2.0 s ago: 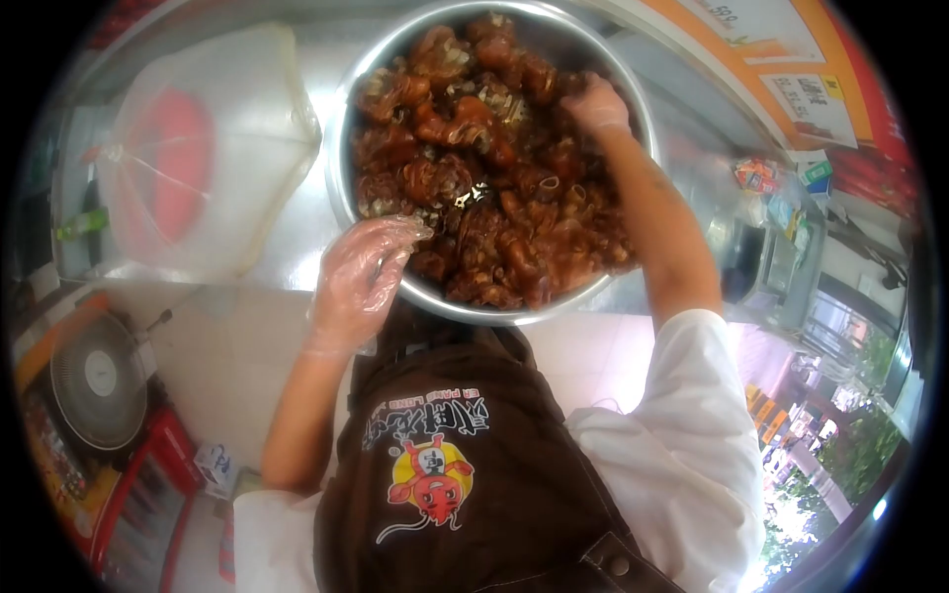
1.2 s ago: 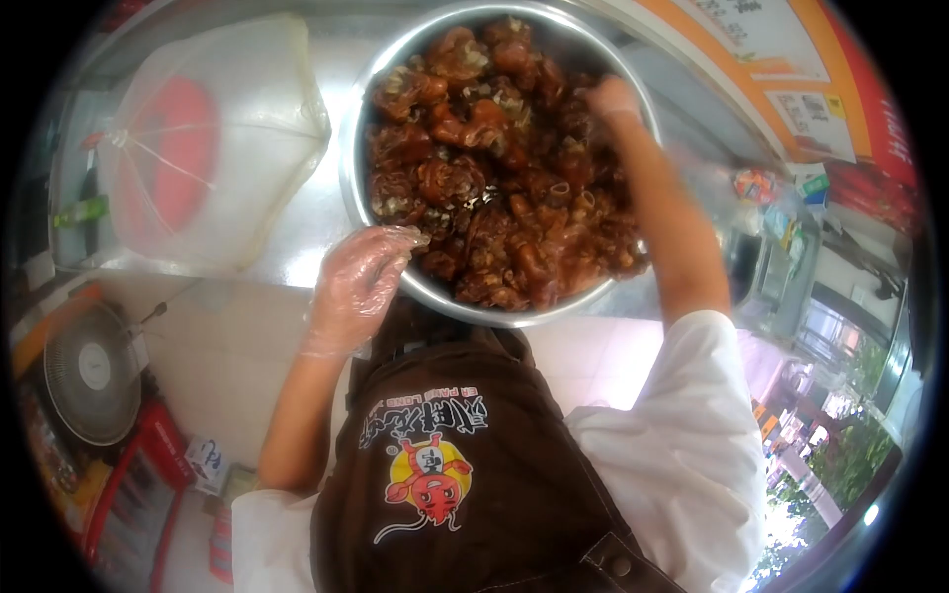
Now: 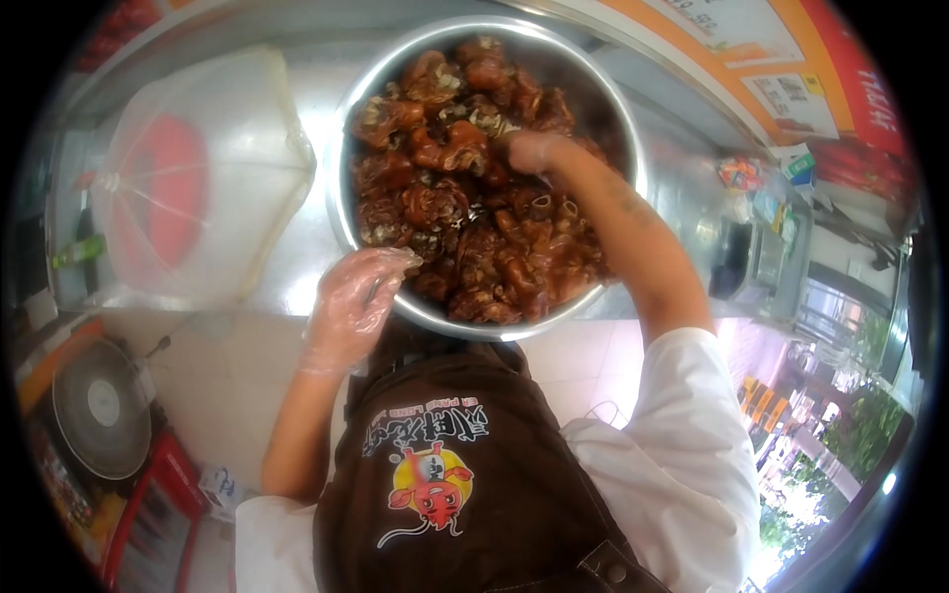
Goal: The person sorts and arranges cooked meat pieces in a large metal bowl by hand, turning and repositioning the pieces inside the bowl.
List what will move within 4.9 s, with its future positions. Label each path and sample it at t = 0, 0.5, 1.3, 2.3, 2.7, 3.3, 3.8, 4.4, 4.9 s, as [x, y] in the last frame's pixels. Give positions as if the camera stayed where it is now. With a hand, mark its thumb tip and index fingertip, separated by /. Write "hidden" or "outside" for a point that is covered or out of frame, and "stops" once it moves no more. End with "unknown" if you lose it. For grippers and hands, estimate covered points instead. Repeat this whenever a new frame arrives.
rounded braised pork knuckle: hidden hidden [560, 160] [500, 160] [481, 173] [513, 176] [479, 70] [462, 55] [475, 61]
left hand: [395, 278]/[407, 266] [385, 273]/[395, 264] [400, 272]/[408, 257] [456, 153]/[493, 161] [446, 195]/[454, 158] [514, 158]/[487, 133] [448, 103]/[451, 71] [417, 92]/[427, 74] [388, 87]/[391, 56]
right hand: [516, 161]/[495, 159] [598, 135]/[592, 126] [576, 161]/[562, 139] [507, 199]/[518, 122] [496, 224]/[502, 143] [554, 168]/[517, 134] [491, 59]/[505, 36] [455, 57]/[479, 33] [505, 59]/[515, 41]

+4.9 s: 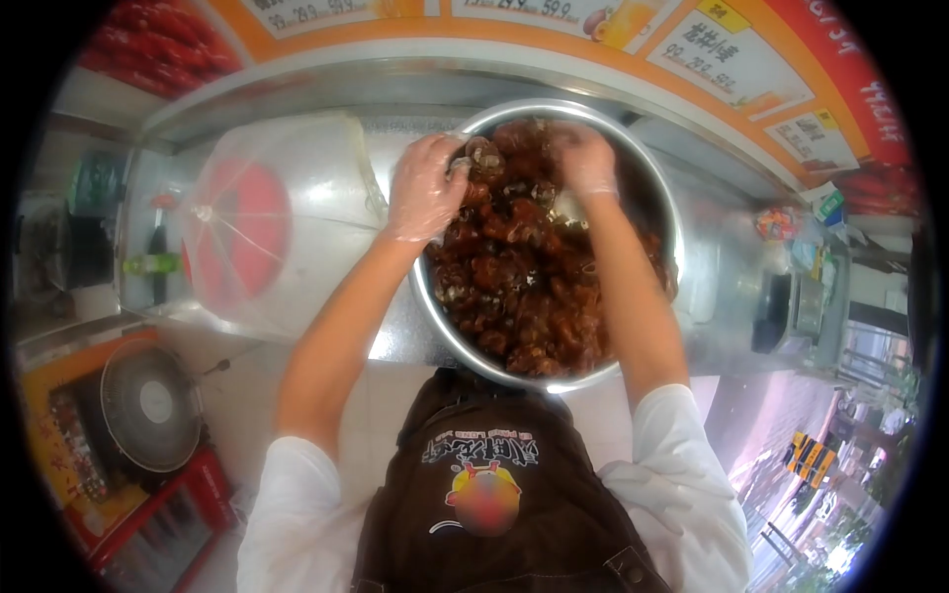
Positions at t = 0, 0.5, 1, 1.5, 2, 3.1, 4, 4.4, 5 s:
brown braised pork chunk: hidden hidden [657, 281] [651, 259] [658, 271] [623, 194] [663, 224] [663, 224] hidden
glossy braised pork piece: hidden hidden hidden hidden [665, 330] [658, 330] [655, 327] [686, 297] [590, 159]
left hand: [461, 171]/[462, 144] [373, 262]/[367, 239] [520, 312]/[534, 295] [595, 331]/[602, 316] [657, 346]/[668, 302] [653, 328]/[662, 312] [647, 310]/[645, 299] [690, 266]/[671, 284] [521, 291]/[521, 278]
right hand: [554, 142]/[562, 124] [666, 203]/[664, 192] [699, 286]/[701, 277] [643, 277]/[663, 249] [648, 297]/[655, 269] [621, 199]/[626, 199] [643, 347]/[665, 295] [681, 318]/[677, 272] [594, 151]/[593, 157]

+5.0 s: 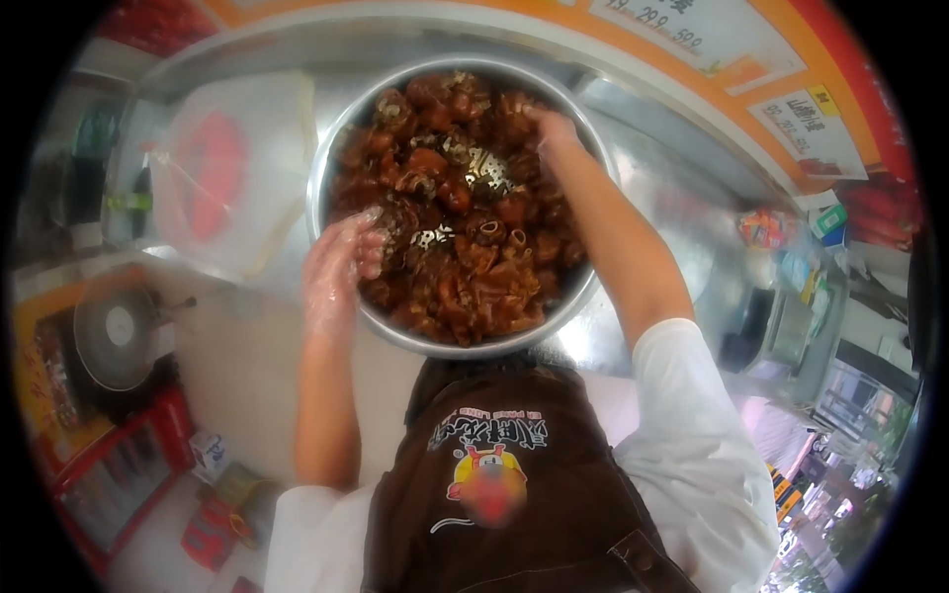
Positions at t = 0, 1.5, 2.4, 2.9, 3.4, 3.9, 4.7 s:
glossy braised pork piece: [519, 116] [548, 140] stops
reddish braised pork knuckle: hidden hidden hidden [449, 294] [509, 245] [504, 93] [502, 114]
left hand: [350, 228]/[368, 218] [409, 262]/[419, 247] [435, 295]/[424, 276] [450, 257]/[450, 274] [491, 216]/[489, 204] [496, 109]/[486, 95] [480, 133]/[480, 132]
right hand: [525, 108]/[528, 116] [582, 223]/[578, 186] [498, 265]/[504, 245] [451, 318]/[465, 268] [518, 272]/[514, 226] [504, 108]/[511, 93] [616, 219]/[613, 205]

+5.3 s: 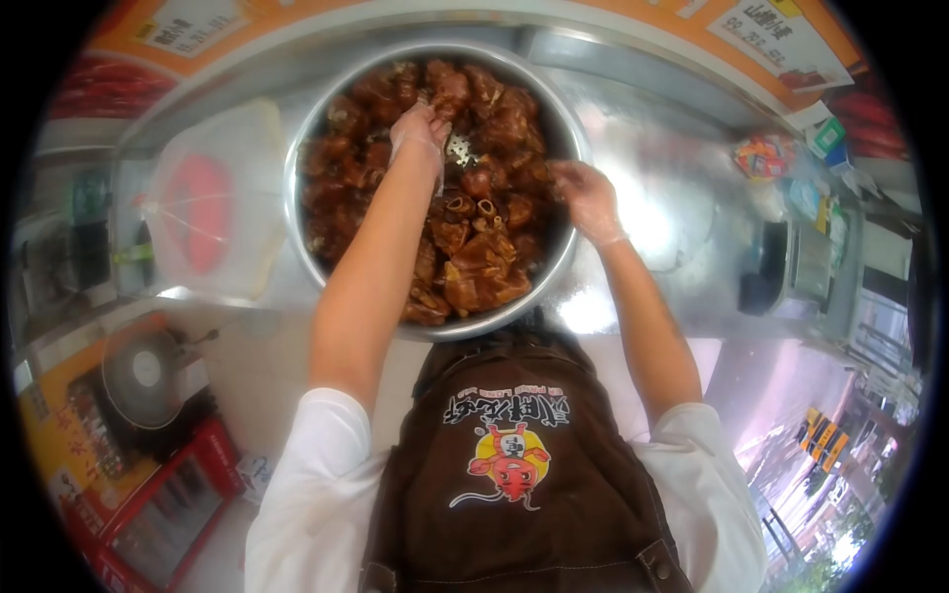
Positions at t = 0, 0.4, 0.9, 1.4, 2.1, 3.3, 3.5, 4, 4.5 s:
reddish braised pork knuckle: [446, 89] [448, 88] [454, 67] stops
small oblong braised pork piece: hidden hidden [412, 308] [422, 306] [420, 184] [447, 100] [447, 105] [449, 102] [442, 107]
left hand: [429, 105]/[431, 100] [434, 99]/[436, 101] [382, 118]/[401, 110] [412, 329]/[413, 279] [417, 199]/[417, 159] [426, 93]/[414, 82] [443, 128]/[447, 128] [441, 99]/[450, 96] [393, 178]/[401, 167]
right hand: [559, 180]/[554, 168] [510, 123]/[511, 121] [548, 154]/[543, 136] [557, 199]/[553, 184] [566, 223]/[563, 209] [560, 220]/[555, 203] [551, 221]/[545, 205] [563, 233]/[558, 216] [544, 183]/[540, 168]

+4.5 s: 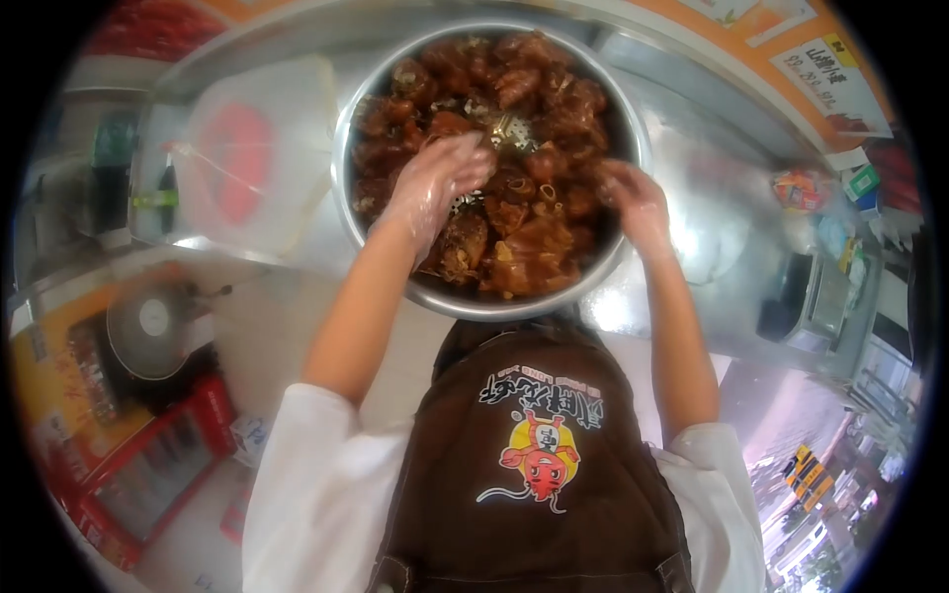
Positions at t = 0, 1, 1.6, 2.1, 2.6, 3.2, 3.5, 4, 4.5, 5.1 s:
thick braised pork chunk: hidden hidden [570, 169] [560, 158] [551, 160] [536, 131] [445, 107] [429, 102] stops
left hand: [473, 146]/[474, 137] [511, 267]/[503, 243] [431, 273]/[425, 251] [513, 192]/[500, 161] [556, 179]/[529, 153] [539, 138]/[535, 115] [434, 80]/[450, 92] [393, 90]/[400, 97] [402, 109]/[402, 105] [420, 107]/[400, 85]
right hand: [611, 178]/[608, 164] [529, 267]/[547, 229] [477, 265]/[478, 234] [541, 162]/[557, 139] [550, 144]/[555, 145] [526, 106]/[542, 98] [434, 103]/[444, 72] [423, 70]/[434, 76] [420, 72]/[443, 86] [503, 98]/[490, 85]

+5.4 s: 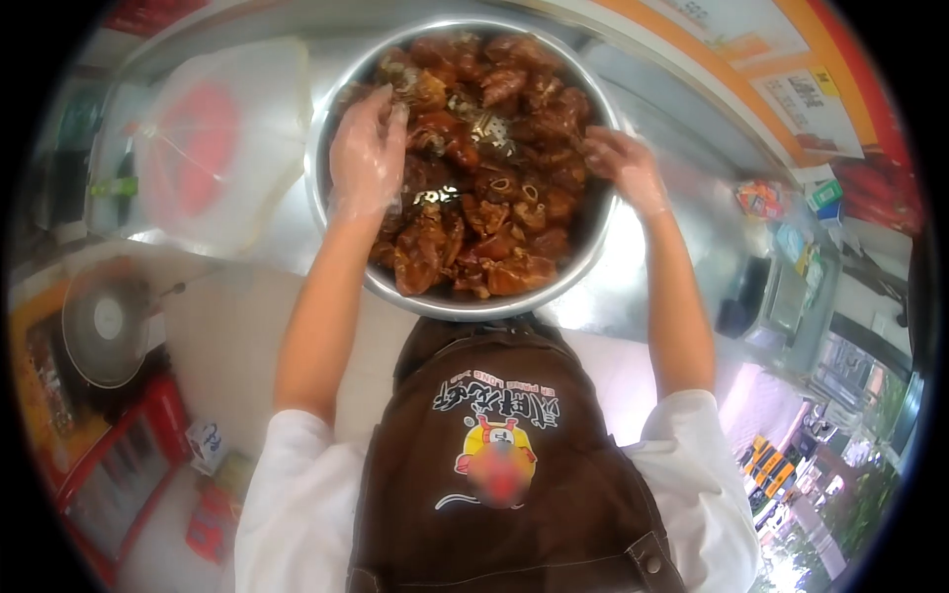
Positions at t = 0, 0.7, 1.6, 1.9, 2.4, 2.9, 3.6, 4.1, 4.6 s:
garlic-flecked braised pork knuckle: [555, 202] [555, 213] [452, 162] [364, 139] [359, 140] [365, 130] [375, 132] stops
left hand: [411, 113]/[392, 94] [530, 230]/[552, 180] [446, 151]/[440, 133] [338, 125]/[332, 124] [336, 132]/[354, 151] [356, 159]/[347, 143] [394, 209]/[389, 182] [524, 195]/[502, 171] [498, 177]/[492, 153]
right hand: [598, 146]/[587, 133] [562, 194]/[567, 191] [466, 123]/[458, 114] [351, 101]/[356, 93] [356, 107]/[369, 112] [383, 147]/[366, 111] [618, 182]/[611, 163] [550, 212]/[540, 201] [577, 220]/[569, 210]

